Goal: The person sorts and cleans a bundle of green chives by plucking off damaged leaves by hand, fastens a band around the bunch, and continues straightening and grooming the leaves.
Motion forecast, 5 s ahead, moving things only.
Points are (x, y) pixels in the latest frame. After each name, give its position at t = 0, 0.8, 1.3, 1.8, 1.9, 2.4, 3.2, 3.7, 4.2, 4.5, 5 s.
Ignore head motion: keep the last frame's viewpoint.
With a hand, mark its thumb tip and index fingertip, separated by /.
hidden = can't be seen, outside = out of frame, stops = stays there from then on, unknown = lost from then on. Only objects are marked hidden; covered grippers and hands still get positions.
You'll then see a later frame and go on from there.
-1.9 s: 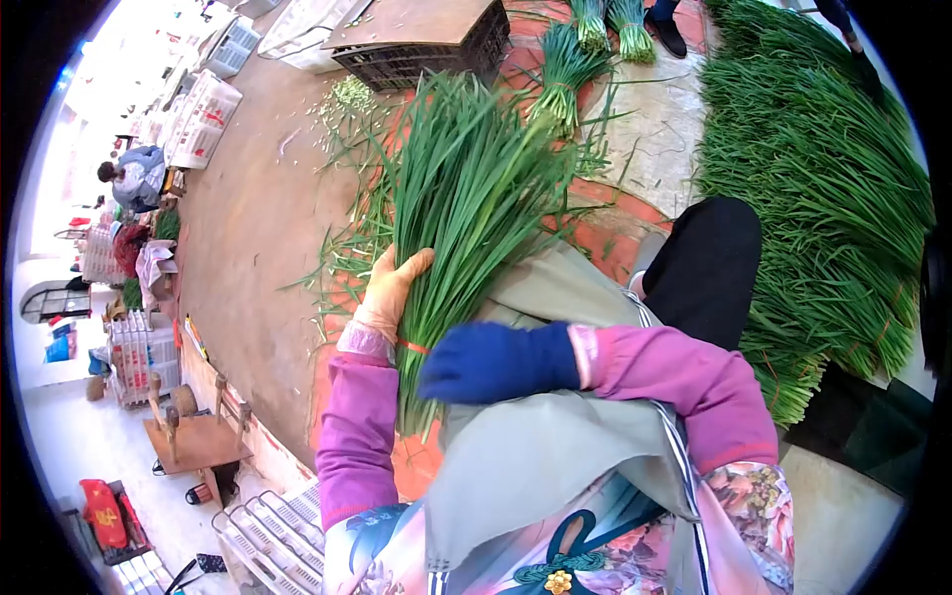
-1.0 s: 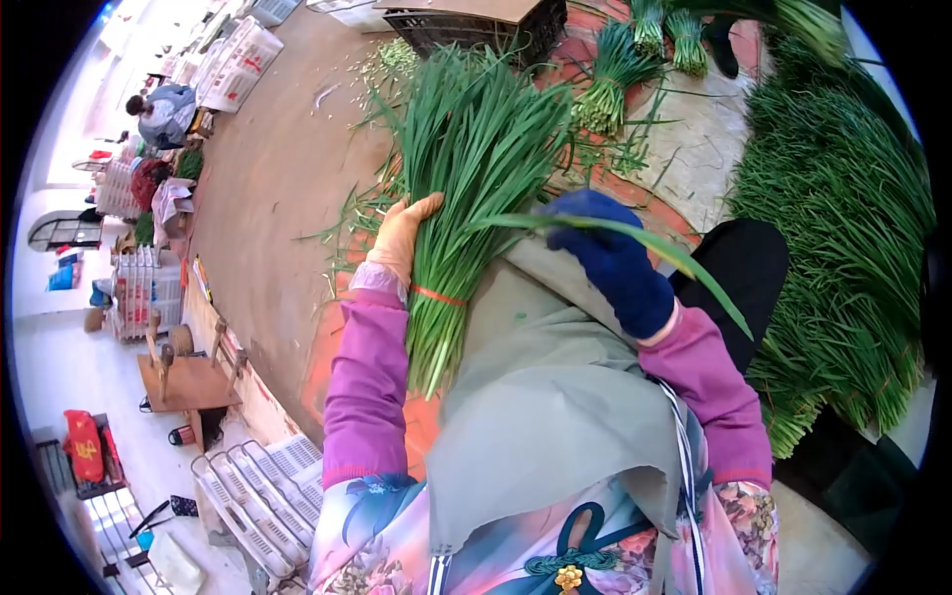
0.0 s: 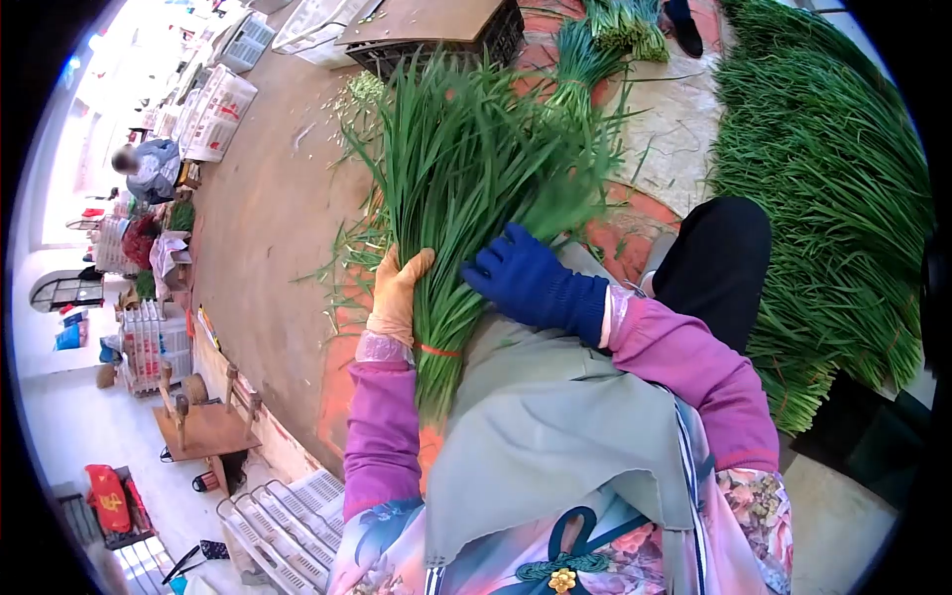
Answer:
single yellowed chive leaf: hidden hidden hidden hidden hidden (499, 180) (510, 518) hidden hidden hidden hidden
left hand: (430, 253)/(428, 235) (459, 303)/(405, 234) (459, 309)/(453, 264) (431, 271)/(427, 253) (427, 271)/(423, 254) (443, 272)/(434, 247) (446, 266)/(440, 245) (454, 233)/(454, 221) (409, 245)/(412, 243) (421, 249)/(421, 238) (407, 249)/(409, 241)
right hand: (489, 294)/(463, 269) (501, 319)/(473, 302) (507, 312)/(482, 294) (499, 319)/(474, 284) (491, 311)/(475, 279) (498, 175)/(502, 194) (536, 532)/(508, 532) (505, 294)/(475, 246) (502, 306)/(471, 258) (462, 265)/(444, 212) (496, 291)/(467, 255)

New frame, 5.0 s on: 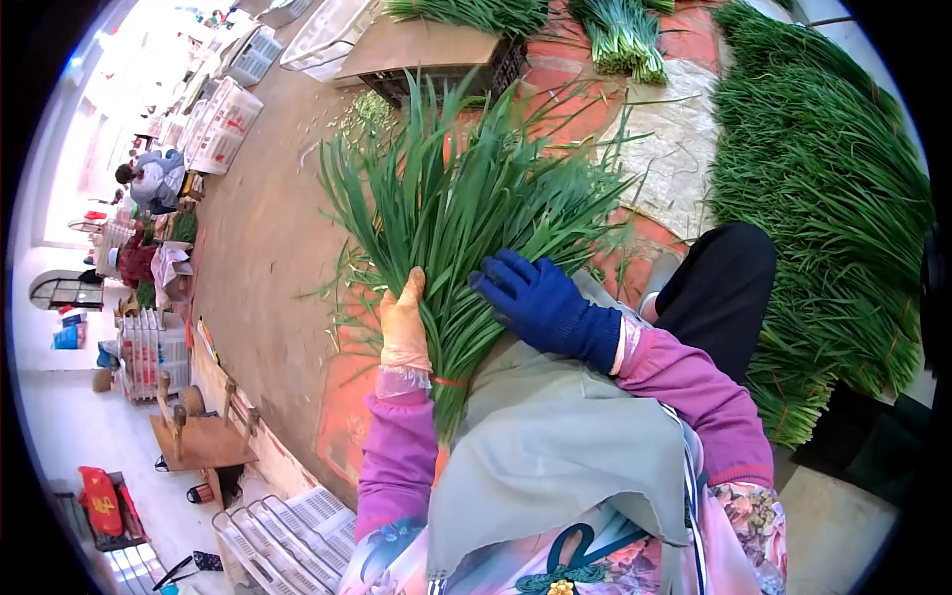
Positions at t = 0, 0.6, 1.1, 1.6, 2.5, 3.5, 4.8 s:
bundle of green chives with red band: (464, 238) (469, 239) (484, 237) (491, 237) (493, 242) (489, 237) (510, 245)
left hand: (417, 269)/(417, 261) (428, 279)/(429, 265) (444, 286)/(445, 272) (435, 287)/(435, 269) (460, 292)/(460, 278) (454, 277)/(454, 263) (484, 292)/(484, 285)
right hand: (502, 312)/(476, 276) (547, 246)/(537, 221) (526, 169)/(537, 157) (595, 99)/(597, 37) (560, 138)/(530, 115) (589, 194)/(596, 175) (560, 63)/(551, 82)

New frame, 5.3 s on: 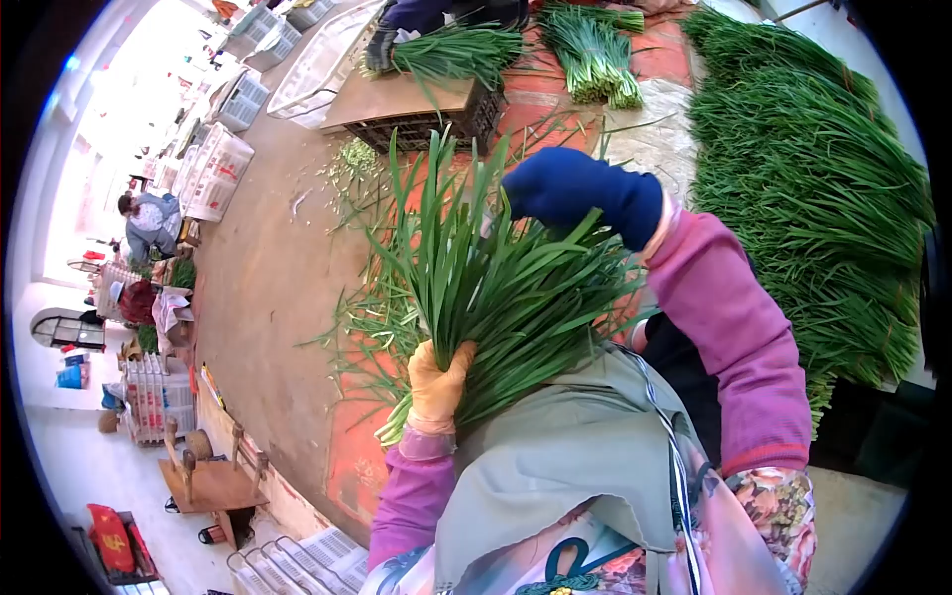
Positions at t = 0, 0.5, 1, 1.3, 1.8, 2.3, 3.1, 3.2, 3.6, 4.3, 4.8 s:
bundle of green chives with red band: (488, 297) (491, 294) (488, 296) (490, 288) (490, 285) (474, 280) (466, 282) (468, 277) (449, 297) (440, 297) (426, 273)
left hand: (470, 344)/(469, 335) (472, 343)/(470, 335) (467, 343)/(466, 337) (470, 342)/(470, 334) (462, 332)/(460, 320) (455, 386)/(390, 320) (438, 298)/(437, 289) (439, 296)/(439, 291) (395, 316)/(403, 313) (391, 309)/(406, 306) (394, 280)/(397, 278)
right hand: (515, 210)/(502, 204) (472, 192)/(445, 159) (450, 167)/(448, 178) (460, 147)/(451, 125) (615, 107)/(587, 108) (663, 254)/(654, 235) (546, 370)/(520, 348) (495, 358)/(458, 340) (494, 339)/(468, 320) (492, 317)/(479, 285) (460, 307)/(465, 289)

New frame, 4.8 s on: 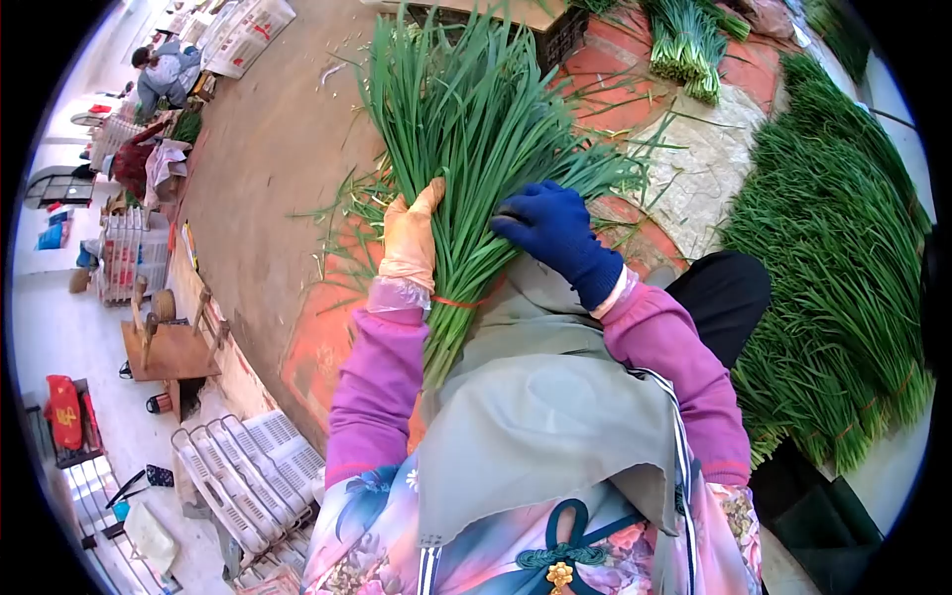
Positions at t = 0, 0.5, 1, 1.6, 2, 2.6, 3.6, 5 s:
bundle of green chives with red band: (473, 181) (476, 186) (488, 183) (492, 187) (494, 186) (483, 194) (503, 181) (523, 193)
left hand: (438, 179)/(438, 177) (448, 180)/(446, 177) (454, 182)/(452, 174) (460, 192)/(460, 183) (455, 196)/(455, 186) (420, 201)/(436, 196) (464, 222)/(467, 207) (467, 232)/(468, 209)
right hand: (497, 228)/(506, 211) (494, 235)/(510, 229) (459, 386)/(459, 374) (564, 169)/(559, 148) (594, 132)/(589, 122) (530, 243)/(514, 221) (621, 50)/(605, 58) (611, 90)/(592, 61)

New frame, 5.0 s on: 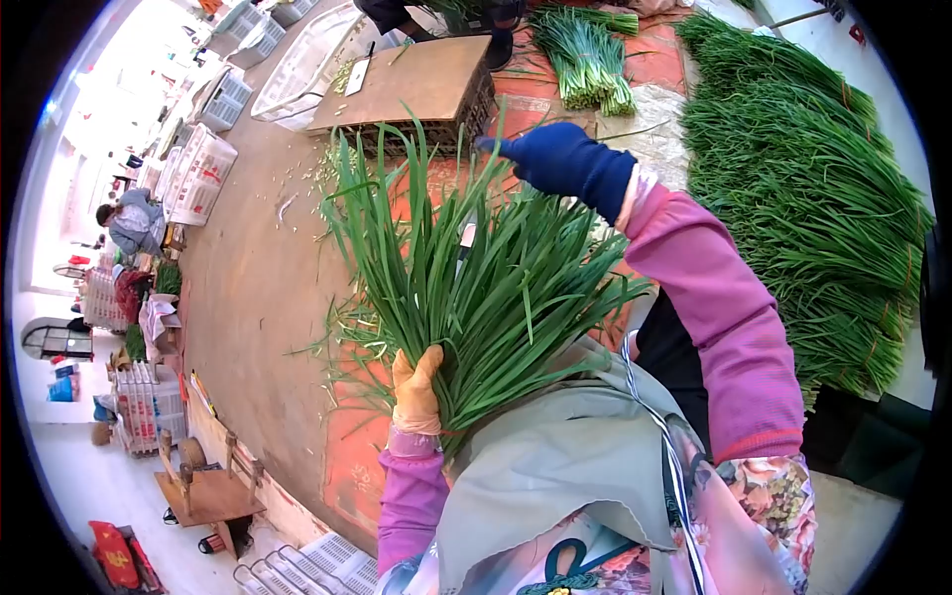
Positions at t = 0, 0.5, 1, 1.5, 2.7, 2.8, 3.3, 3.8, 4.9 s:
bundle of green chives with red band: (473, 297) (448, 298) (396, 310) (463, 282) (461, 304) (458, 301) (474, 300) (460, 297) (474, 298)
left hand: (437, 350)/(432, 328) (408, 336)/(398, 318) (398, 391)/(398, 352) (434, 321)/(406, 298) (419, 324)/(421, 322) (416, 324)/(420, 320) (450, 357)/(418, 310) (436, 344)/(432, 331) (458, 350)/(443, 329)
right hand: (518, 169)/(492, 148) (609, 137)/(596, 130) (654, 234)/(642, 227) (501, 382)/(471, 362) (511, 348)/(481, 327) (510, 331)/(489, 310) (532, 377)/(530, 364) (510, 388)/(521, 376) (575, 293)/(566, 289)

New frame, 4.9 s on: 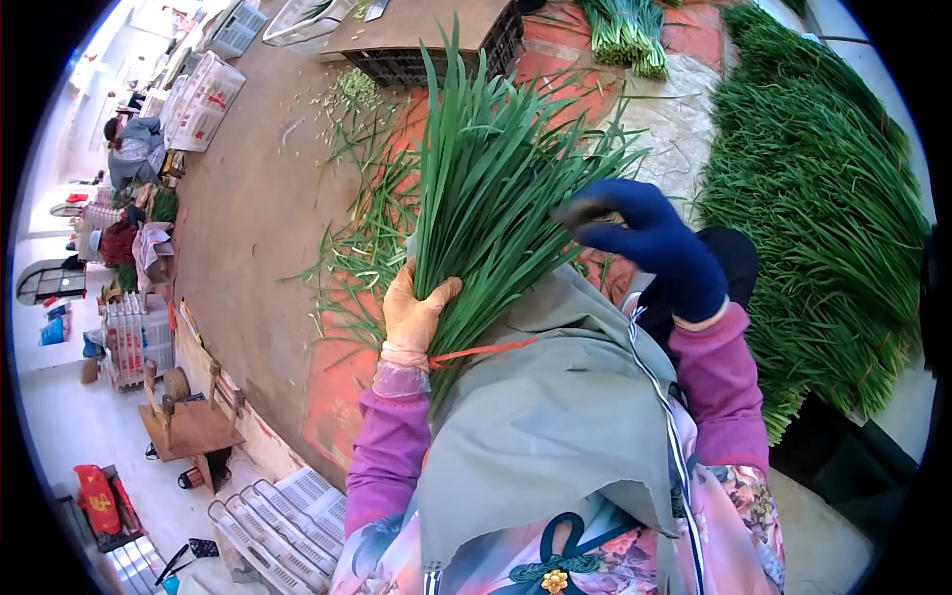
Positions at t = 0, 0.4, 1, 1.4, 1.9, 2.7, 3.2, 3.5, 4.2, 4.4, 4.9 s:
bundle of green chives with red band: (479, 231) (466, 235) (481, 223) (487, 221) (488, 224) (494, 235) (492, 231) (503, 230) (514, 234) (511, 232) (480, 212)
left hand: (456, 283)/(441, 260) (439, 280)/(428, 260) (450, 282)/(436, 261) (451, 289)/(436, 261) (455, 288)/(438, 261) (460, 288)/(440, 260) (456, 293)/(440, 264) (454, 303)/(440, 271) (454, 305)/(440, 273) (457, 304)/(444, 271) (447, 281)/(438, 259)
right hand: (596, 234)/(586, 228) (547, 284)/(522, 257) (585, 147)/(595, 143) (589, 123)/(574, 129) (555, 197)/(542, 143) (519, 129)/(513, 121) (531, 158)/(514, 114) (604, 61)/(582, 67) (650, 24)/(625, 34) (566, 93)/(553, 53) (508, 265)/(482, 227)

